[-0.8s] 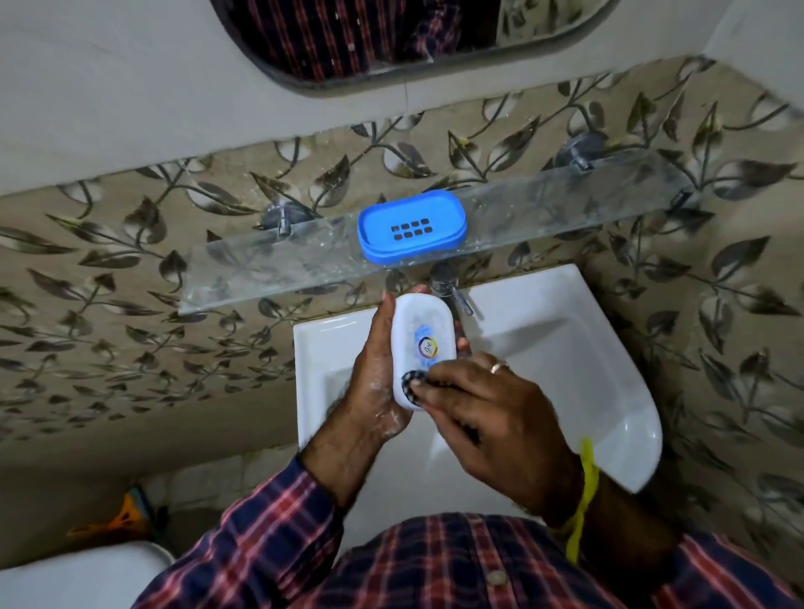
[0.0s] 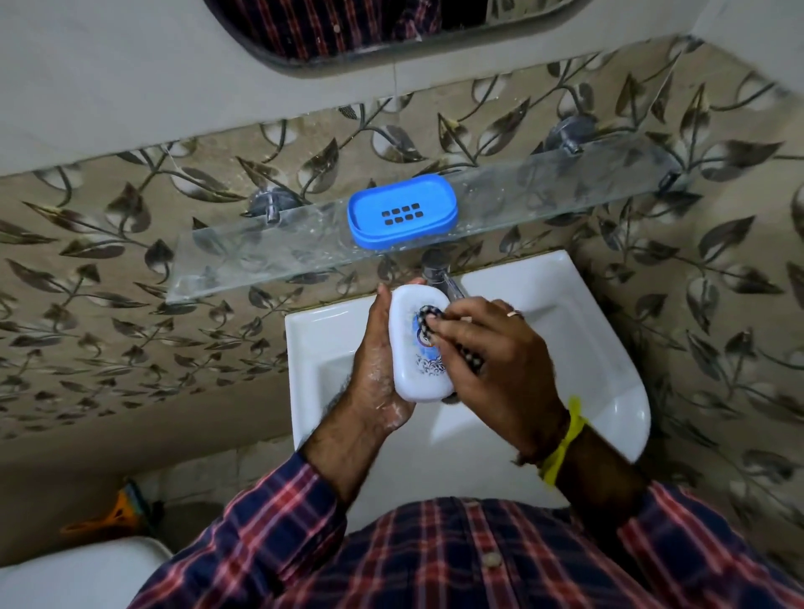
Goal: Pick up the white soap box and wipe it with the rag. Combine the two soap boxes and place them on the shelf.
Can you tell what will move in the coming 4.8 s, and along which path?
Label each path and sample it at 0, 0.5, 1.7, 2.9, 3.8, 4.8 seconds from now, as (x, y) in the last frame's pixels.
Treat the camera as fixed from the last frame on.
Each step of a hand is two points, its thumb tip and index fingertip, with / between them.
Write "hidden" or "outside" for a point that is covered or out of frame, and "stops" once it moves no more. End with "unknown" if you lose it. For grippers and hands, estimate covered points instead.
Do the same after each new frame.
white soap box lid: (421, 343) (417, 342) (408, 328) (390, 337) (378, 407) (282, 413)
black and white checkered rag: (455, 343) (456, 336) (421, 350) (481, 393) (490, 399) (320, 349)
left hand: (389, 294)/(457, 309) (388, 293)/(442, 293) (391, 279)/(428, 283) (407, 322)/(394, 295) (352, 373)/(392, 366) (268, 377)/(289, 381)
right hand: (446, 330)/(437, 317) (441, 331)/(437, 316) (437, 370)/(426, 349) (449, 349)/(459, 338) (496, 355)/(491, 356) (364, 318)/(359, 321)

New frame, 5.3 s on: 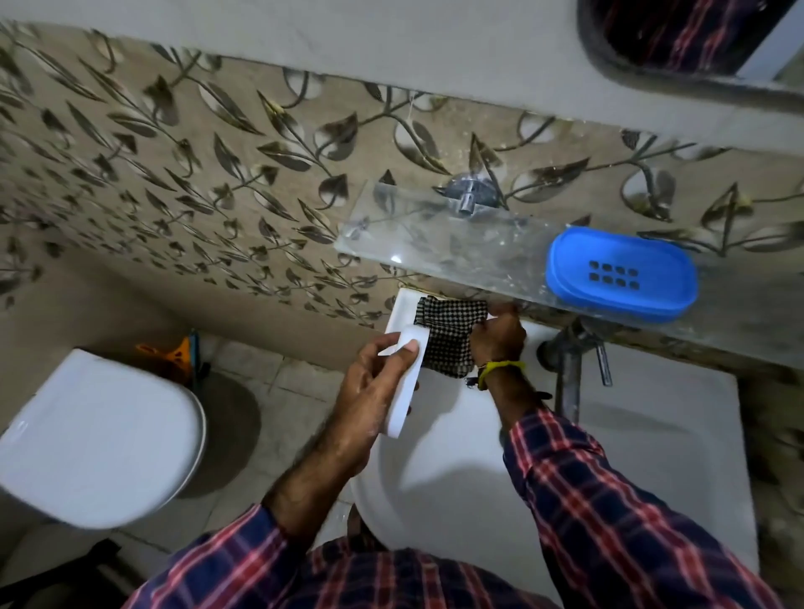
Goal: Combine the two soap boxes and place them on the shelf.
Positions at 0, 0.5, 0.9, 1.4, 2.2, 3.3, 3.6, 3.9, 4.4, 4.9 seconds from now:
white soap box lid: (406, 379) (444, 387) (494, 401) (531, 322) (579, 438) (597, 437) (596, 436) (601, 436) (655, 351) (649, 267)
blue slotted soap box base: (621, 274) (621, 274) (621, 274) (621, 278) (648, 464) (626, 459) (621, 461) (619, 459) (673, 400) (630, 308)
black and white checkered rag: (450, 333) (479, 374) stops
left hand: (413, 346)/(409, 338) (464, 351)/(461, 333) (525, 391)/(510, 342) (576, 333)/(528, 240) (605, 406)/(601, 341) (628, 406)/(627, 342) (625, 414)/(614, 345) (627, 413)/(620, 345) (658, 437)/(644, 276) (621, 316)/(605, 186)
right hand: (479, 324)/(483, 311) (503, 355)/(507, 350) (629, 349)/(648, 356) (623, 325)/(671, 236) (693, 406)/(680, 372) (677, 398)/(644, 360) (666, 391)/(638, 360) (676, 399)/(640, 368) (716, 378)/(738, 341) (670, 314)/(727, 276)

